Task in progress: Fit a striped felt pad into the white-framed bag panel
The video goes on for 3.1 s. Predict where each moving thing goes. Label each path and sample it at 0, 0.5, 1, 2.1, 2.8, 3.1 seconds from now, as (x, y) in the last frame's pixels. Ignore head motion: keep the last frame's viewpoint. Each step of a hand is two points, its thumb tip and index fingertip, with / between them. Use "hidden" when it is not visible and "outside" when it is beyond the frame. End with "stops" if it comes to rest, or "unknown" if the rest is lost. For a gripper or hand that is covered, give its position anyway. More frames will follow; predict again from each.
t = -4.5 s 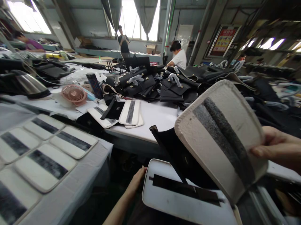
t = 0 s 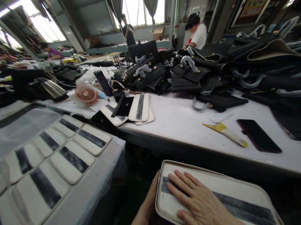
white-framed bag panel: hidden (215, 200) (218, 204) (220, 202) (220, 201) (221, 205)
striped felt pad: (216, 200) (218, 203) (222, 207) (222, 205) (223, 205) (224, 209)

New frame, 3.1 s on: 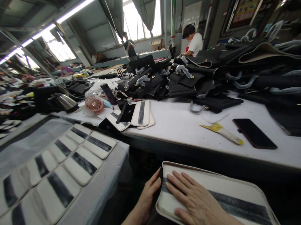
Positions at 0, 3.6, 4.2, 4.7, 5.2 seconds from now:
white-framed bag panel: (214, 196) hidden hidden hidden (208, 186)
striped felt pad: (215, 199) (217, 189) (219, 190) (217, 192) (213, 190)
left hand: (159, 178)/(162, 169) outside/(263, 213) outside/(277, 222) outside/(272, 222) outside/(277, 215)

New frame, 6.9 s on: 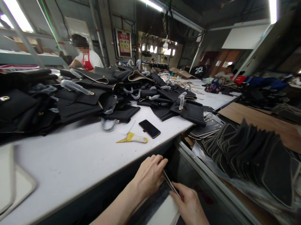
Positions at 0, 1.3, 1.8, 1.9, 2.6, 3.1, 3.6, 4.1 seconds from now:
white-framed bag panel: (167, 181) (171, 186) (137, 204) (138, 203) (140, 206) (141, 210) (140, 211) (135, 216)
striped felt pad: (147, 210) (148, 208) (138, 210) (138, 209) (139, 213) (141, 216) (140, 216) (136, 221)
left hand: (163, 173)/(167, 167) (167, 176)/(165, 178) (162, 199)/(168, 189) (163, 198)/(169, 188) (163, 200)/(172, 184) (163, 203)/(173, 187) (163, 202)/(172, 191) (167, 205)/(171, 194)
right hand: (172, 190)/(169, 185) (172, 188)/(167, 182) (173, 189)/(168, 180) (173, 189)/(169, 181) (175, 196)/(168, 185) (175, 194)/(175, 204) (170, 192)/(173, 185) (169, 195)/(172, 185)

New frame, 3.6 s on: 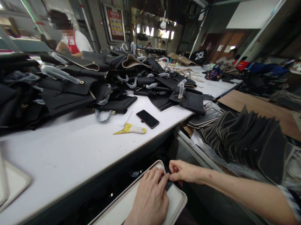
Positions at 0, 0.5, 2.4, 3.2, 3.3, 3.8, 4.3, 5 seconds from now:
white-framed bag panel: (140, 199) (136, 203) hidden hidden hidden (136, 189) (135, 206) (129, 214)
striped felt pad: (140, 204) (136, 209) hidden hidden hidden (140, 192) (135, 214) outside

